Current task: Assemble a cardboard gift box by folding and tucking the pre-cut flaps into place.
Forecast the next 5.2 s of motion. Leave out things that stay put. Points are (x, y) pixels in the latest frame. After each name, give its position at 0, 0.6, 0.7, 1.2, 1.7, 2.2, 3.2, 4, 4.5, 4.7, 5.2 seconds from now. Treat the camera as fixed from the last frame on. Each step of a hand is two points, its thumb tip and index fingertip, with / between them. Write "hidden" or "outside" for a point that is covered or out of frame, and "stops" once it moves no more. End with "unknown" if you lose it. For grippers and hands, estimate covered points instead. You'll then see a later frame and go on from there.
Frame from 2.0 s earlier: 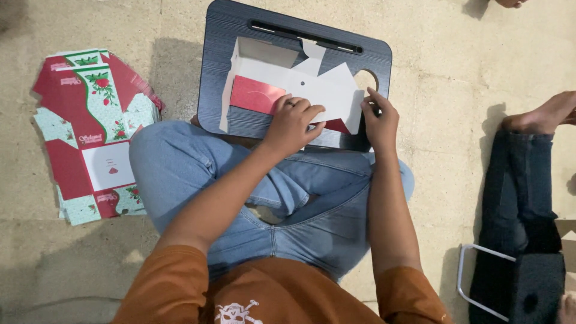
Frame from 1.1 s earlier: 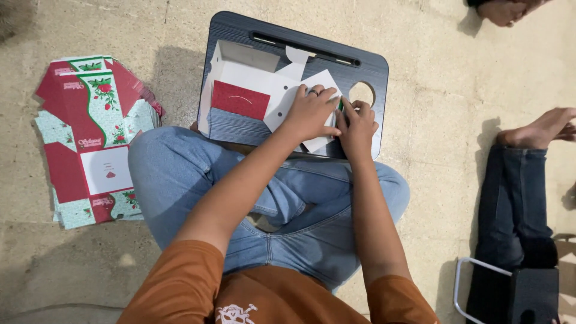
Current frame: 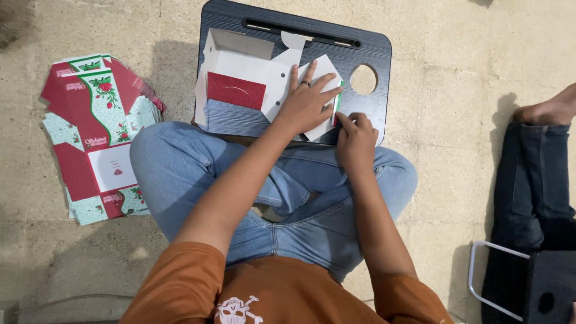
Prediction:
red and white cardboard gift box: (275, 86) (274, 86) (273, 86) (275, 88) (274, 87) (291, 79) (288, 74) stops
left hand: (330, 107)/(340, 90) (331, 99)/(339, 86) (331, 98)/(338, 87) (330, 98)/(339, 88) (330, 100)/(339, 88) (339, 107)/(328, 116) (319, 104)/(328, 86) stops
right hand: (346, 130)/(337, 114) (345, 105)/(343, 83) (348, 114)/(341, 92) (345, 143)/(336, 125) (343, 127)/(337, 117) (335, 82)/(349, 69) (334, 100)/(330, 88) (362, 123)/(351, 111) (338, 102)/(329, 81) (338, 105)/(329, 84) (364, 126)/(350, 105)

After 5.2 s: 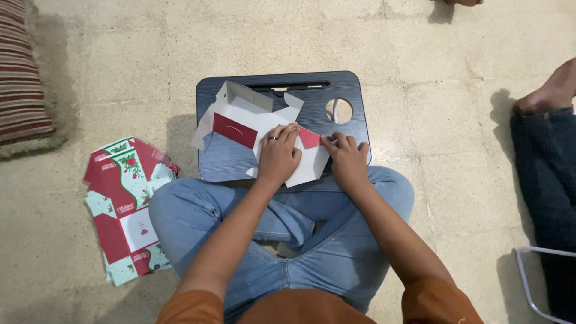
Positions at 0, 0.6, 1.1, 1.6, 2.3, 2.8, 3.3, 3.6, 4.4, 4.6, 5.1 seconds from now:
red and white cardboard gift box: (265, 126) (264, 125) (263, 125) (265, 129) (278, 143) (280, 140) (282, 138) (281, 138) (280, 138) (279, 138) (284, 135)
left hand: (292, 148)/(298, 129) (290, 147)/(296, 128) (291, 146)/(296, 127) (292, 151)/(300, 134) (297, 161)/(306, 147) (289, 148)/(297, 136) (281, 147)/(299, 126) (294, 144)/(299, 134) (293, 145)/(301, 136) (293, 146)/(300, 136) (293, 142)/(290, 121)
right hand: (341, 156)/(324, 140) (318, 146)/(310, 136) (317, 144)/(306, 132) (322, 148)/(318, 138) (317, 149)/(323, 142) (306, 146)/(305, 139) (291, 154)/(292, 139) (297, 155)/(291, 145) (303, 153)/(302, 145) (298, 157)/(302, 151) (290, 194)/(293, 157)

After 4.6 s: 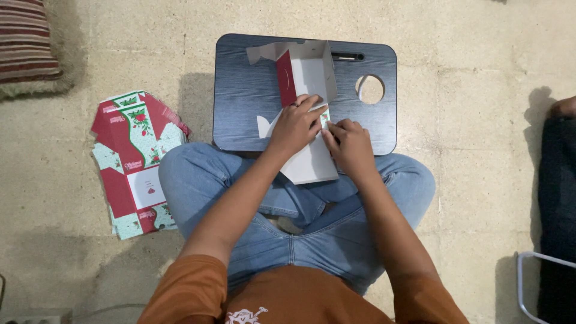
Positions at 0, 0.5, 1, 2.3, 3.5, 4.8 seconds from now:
red and white cardboard gift box: (305, 108) (311, 105) (319, 130) (317, 97) (328, 104) (328, 98)
left hand: (319, 119)/(328, 109) (320, 114)/(319, 90) (257, 121)/(273, 119) (285, 132)/(287, 129) (288, 108)/(281, 86) (278, 110)/(290, 105)
right hand: (323, 131)/(327, 126) (308, 170)/(318, 130) (355, 137)/(336, 132) (295, 121)/(294, 118) (301, 114)/(297, 110) (286, 140)/(291, 106)

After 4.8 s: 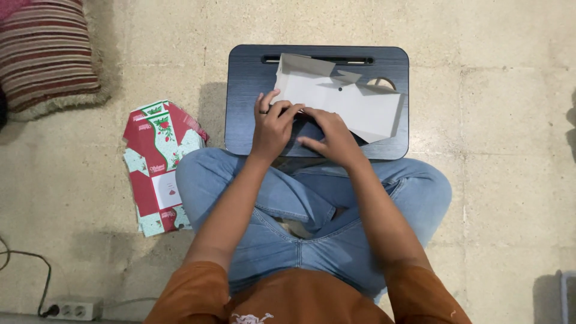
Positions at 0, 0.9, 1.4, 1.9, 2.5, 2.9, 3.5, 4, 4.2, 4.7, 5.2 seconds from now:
red and white cardboard gift box: (339, 99) (330, 99) (318, 89) (312, 96) stops
left hand: (291, 112)/(302, 107) (300, 115)/(310, 108) (293, 116)/(303, 112) (309, 129)/(305, 125) (307, 128)/(311, 125) (311, 132)/(310, 127) (309, 132)/(314, 127) (306, 126)/(304, 130) (306, 130)/(307, 132) (305, 131)/(305, 131) (303, 128)/(301, 133)
right hand: (298, 140)/(302, 108) (321, 113)/(337, 84) (321, 124)/(327, 119) (319, 130)/(315, 120) (318, 131)/(316, 121) (330, 126)/(327, 120) (325, 129)/(324, 124) (326, 130)/(325, 124) (317, 142)/(317, 124) (332, 132)/(327, 126) (320, 133)/(318, 128)

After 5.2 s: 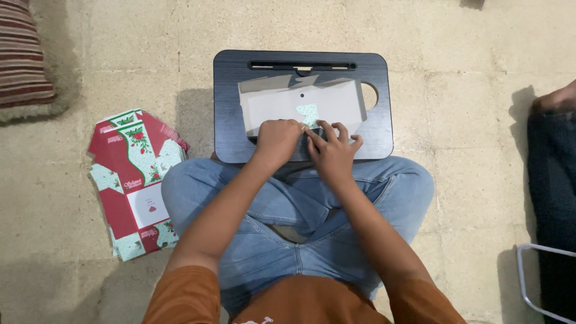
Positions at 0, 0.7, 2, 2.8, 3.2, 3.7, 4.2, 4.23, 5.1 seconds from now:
red and white cardboard gift box: (303, 105) (300, 104) (301, 105) (301, 105) (305, 107) (310, 110) (318, 109) (321, 107) (325, 103)
left hand: (294, 134)/(292, 140) (289, 131)/(288, 140) (291, 131)/(289, 137) (292, 132)/(290, 137) (300, 134)/(308, 114) (261, 103)/(243, 78) (295, 122)/(288, 106) (298, 130)/(294, 112) (294, 126)/(300, 121)
right hand: (311, 139)/(308, 133) (306, 141)/(303, 130) (322, 135)/(319, 128) (327, 137)/(325, 124) (339, 139)/(336, 128) (364, 125)/(351, 113) (332, 119)/(338, 104) (333, 120)/(339, 105) (325, 127)/(317, 116)

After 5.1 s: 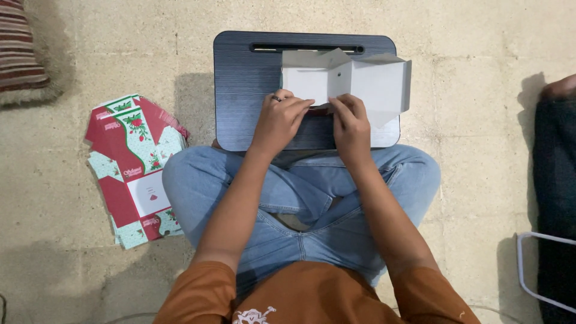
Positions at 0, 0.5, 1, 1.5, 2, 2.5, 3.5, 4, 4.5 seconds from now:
red and white cardboard gift box: (340, 84) (341, 80) (341, 81) (339, 81) (333, 79) (332, 87) (322, 79) (281, 76) (278, 72)
left hand: (306, 109)/(313, 104) (304, 111)/(314, 101) (309, 111)/(313, 103) (311, 108)/(314, 101) (313, 113)/(317, 96) (303, 102)/(292, 74) (301, 144)/(283, 146) (297, 112)/(303, 109) (288, 116)/(294, 110)
right hand: (339, 109)/(332, 98) (337, 106)/(329, 97) (330, 105)/(323, 96) (317, 115)/(311, 98) (314, 120)/(313, 109) (321, 112)/(329, 116) (327, 114)/(321, 109) (312, 112)/(311, 107) (306, 108)/(305, 104)

